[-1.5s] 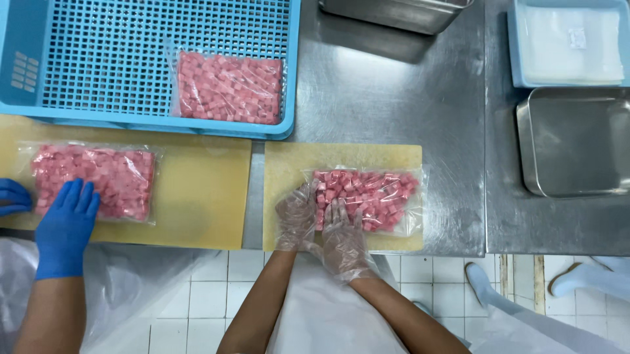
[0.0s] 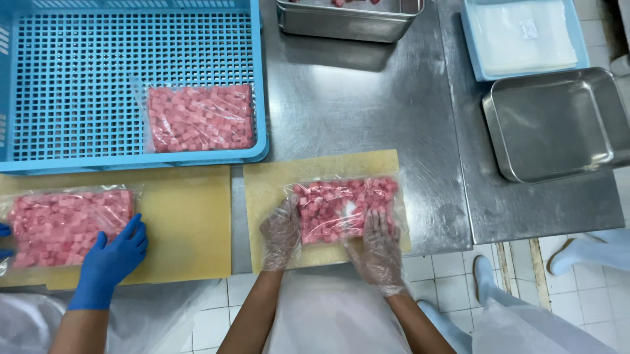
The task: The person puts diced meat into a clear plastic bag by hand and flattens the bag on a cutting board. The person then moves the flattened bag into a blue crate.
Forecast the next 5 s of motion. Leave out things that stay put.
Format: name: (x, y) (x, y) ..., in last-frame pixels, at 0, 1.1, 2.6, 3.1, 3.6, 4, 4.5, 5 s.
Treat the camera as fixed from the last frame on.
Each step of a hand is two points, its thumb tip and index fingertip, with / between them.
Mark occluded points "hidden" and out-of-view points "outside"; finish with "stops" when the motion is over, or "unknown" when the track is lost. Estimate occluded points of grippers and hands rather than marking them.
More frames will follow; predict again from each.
right hand: (341, 242)/(367, 212) (356, 217)/(378, 183) (366, 190)/(379, 182) (369, 200)/(383, 194) (332, 211)/(348, 182) (302, 232)/(315, 200) (293, 230)/(308, 190) (292, 240)/(307, 196)

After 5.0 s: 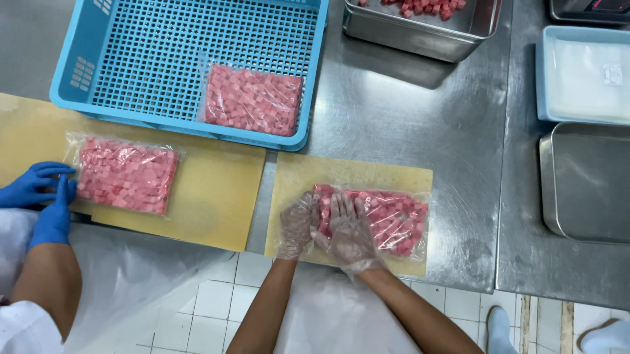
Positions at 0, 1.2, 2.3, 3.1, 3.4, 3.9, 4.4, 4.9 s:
right hand: (307, 236)/(331, 198) (314, 252)/(336, 211) (361, 238)/(351, 225) (338, 251)/(335, 228) (331, 253)/(327, 232) (326, 244)/(336, 239) (334, 255)/(330, 232) (319, 253)/(321, 217)

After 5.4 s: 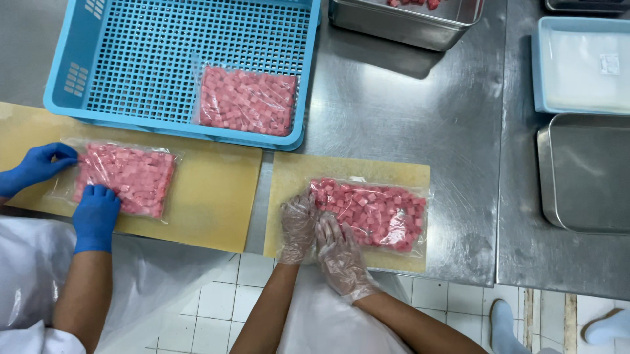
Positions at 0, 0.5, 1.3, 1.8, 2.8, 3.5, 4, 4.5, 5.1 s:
left hand: (313, 198)/(312, 197) (313, 193)/(314, 195) (311, 196)/(313, 202) (310, 203)/(311, 205) (317, 186)/(317, 187) (317, 181)/(312, 175) (313, 184)/(309, 181) stops
right hand: (324, 252)/(318, 225) (317, 272)/(328, 232) (323, 226)/(354, 190) (322, 230)/(344, 192) (320, 206)/(340, 179) (318, 207)/(338, 179) (344, 204)/(374, 185) (368, 202)/(376, 197) (371, 196)/(370, 193)

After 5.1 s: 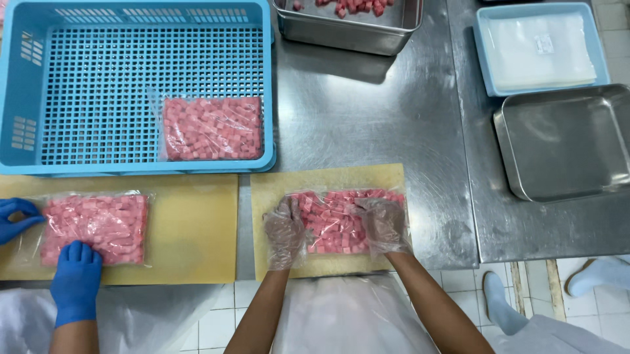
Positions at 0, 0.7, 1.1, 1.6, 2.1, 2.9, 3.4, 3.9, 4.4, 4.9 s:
right hand: (353, 204)/(351, 200) (355, 199)/(360, 185) (332, 211)/(350, 189) (333, 217)/(358, 191) (345, 222)/(370, 191) (339, 233)/(355, 207) (333, 232)/(355, 200) (375, 200)/(363, 190) (341, 225)/(344, 209) (342, 217)/(347, 202)

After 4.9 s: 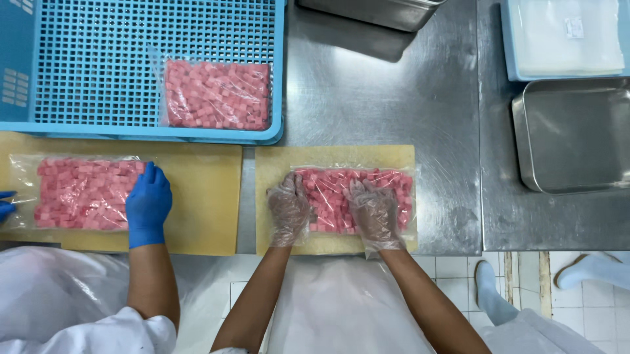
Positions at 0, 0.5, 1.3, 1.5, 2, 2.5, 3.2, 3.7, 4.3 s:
right hand: (344, 198)/(351, 183) (353, 212)/(349, 186) (349, 205)/(371, 183) (344, 201)/(366, 180) (377, 203)/(379, 182) (385, 200)/(370, 187) (377, 209)/(363, 199) (349, 223)/(345, 214) (352, 199)/(359, 190)

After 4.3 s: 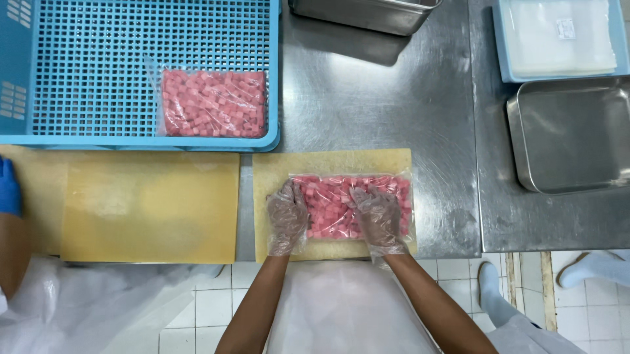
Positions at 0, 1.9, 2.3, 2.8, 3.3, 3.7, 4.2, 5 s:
left hand: (296, 186)/(295, 182) (304, 187)/(299, 190) (300, 176)/(300, 178) (299, 178)/(295, 181) (304, 198)/(298, 177) (307, 208)/(298, 179) stops
right hand: (350, 205)/(357, 196) (331, 214)/(321, 194) (337, 209)/(324, 197) (357, 222)/(380, 195) (331, 228)/(341, 198) (312, 235)/(319, 204) (361, 199)/(343, 184) (339, 205)/(325, 191)

